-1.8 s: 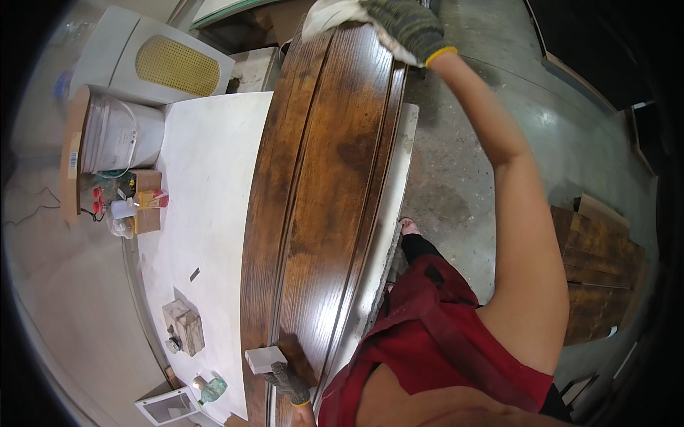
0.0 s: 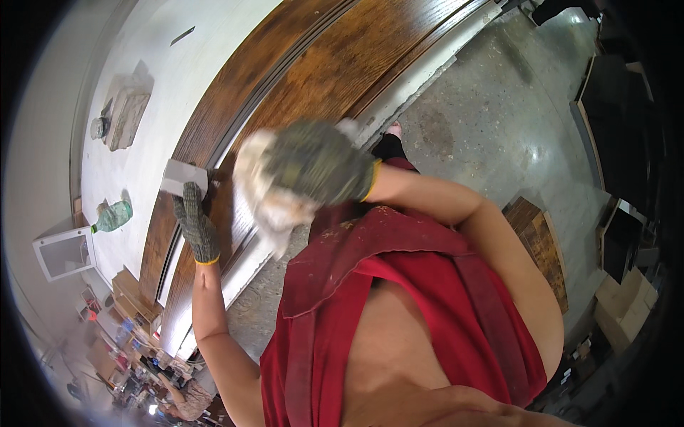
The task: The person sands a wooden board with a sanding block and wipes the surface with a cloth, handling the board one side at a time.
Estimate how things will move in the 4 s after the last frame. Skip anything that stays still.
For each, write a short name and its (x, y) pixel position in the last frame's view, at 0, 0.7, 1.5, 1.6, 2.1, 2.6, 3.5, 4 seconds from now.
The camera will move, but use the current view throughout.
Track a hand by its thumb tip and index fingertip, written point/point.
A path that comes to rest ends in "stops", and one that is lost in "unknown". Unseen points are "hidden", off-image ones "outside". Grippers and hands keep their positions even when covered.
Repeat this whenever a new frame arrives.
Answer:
white sanding block: (184, 178) (167, 206) (165, 213) (186, 198) (321, 106) (385, 95) (441, 93) (488, 91)
stained white cloth: (267, 192) (301, 108) (493, 17) (478, 53) (360, 194) (382, 169) (426, 145) (442, 140)
long brown wooden board: (294, 94) (294, 94) (294, 94) (294, 94) (294, 94) (294, 94) (320, 81) (273, 68)
left hand: (188, 187)/(193, 174) (174, 211)/(180, 196) (175, 219)/(167, 197) (202, 211)/(186, 185) (348, 154)/(321, 91) (304, 179)/(274, 109) (272, 185)/(266, 117) (207, 122)/(204, 115)
right hand: (293, 200)/(273, 178) (283, 106)/(272, 82) (501, 14)/outside (492, 49)/(482, 31) (351, 158)/(341, 85) (392, 137)/(385, 80) (440, 126)/(437, 78) (476, 128)/(471, 97)

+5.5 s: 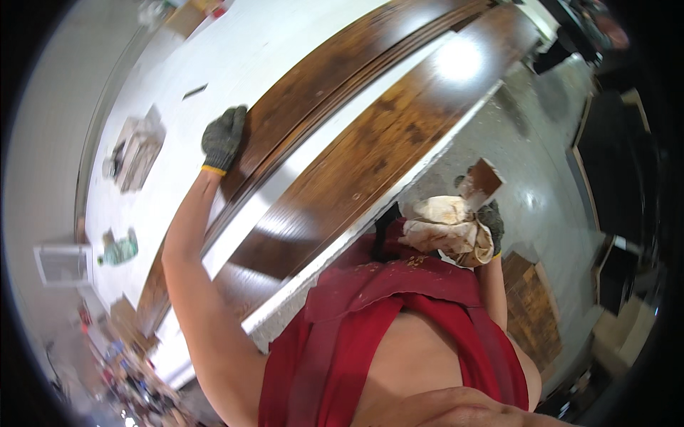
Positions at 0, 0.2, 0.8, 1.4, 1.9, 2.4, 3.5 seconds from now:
white sanding block: (481, 183) (484, 181) (486, 163) (371, 61) (416, 25) (449, 3) (276, 135)
stained white cloth: (447, 227) (449, 226) (448, 219) (392, 117) (503, 10) (466, 44) (236, 291)
long brown wooden board: (294, 101) (285, 112) stops
left hand: (244, 120)/(246, 104) (265, 134)/(243, 101) (282, 160)/(260, 113) (298, 272)/(261, 226) (290, 281)/(254, 234) (325, 249)/(278, 195) (229, 295)/(211, 284)
right hand: (480, 213)/(474, 186) (483, 211)/(475, 185) (486, 196)/(476, 172) (397, 75)/(376, 62) outside outside (281, 155)/(282, 120)

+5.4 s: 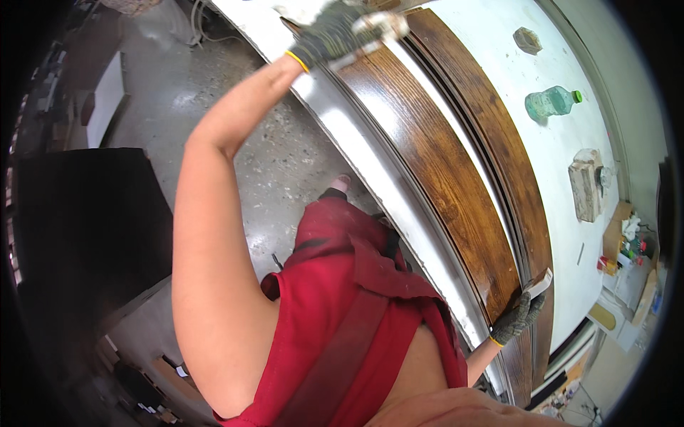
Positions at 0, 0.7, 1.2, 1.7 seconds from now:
white sanding block: (539, 284) (557, 251) (376, 21) (296, 8)
stained white cloth: (374, 32) (374, 115) (451, 168) (443, 164)
left hand: (383, 38)/(373, 25) (350, 125)/(363, 82) (433, 173)/(453, 152) (434, 168)/(448, 156)
right hand: (525, 294)/(541, 285) (553, 273)/(554, 249) (382, 42)/(392, 12) (303, 12)/outside

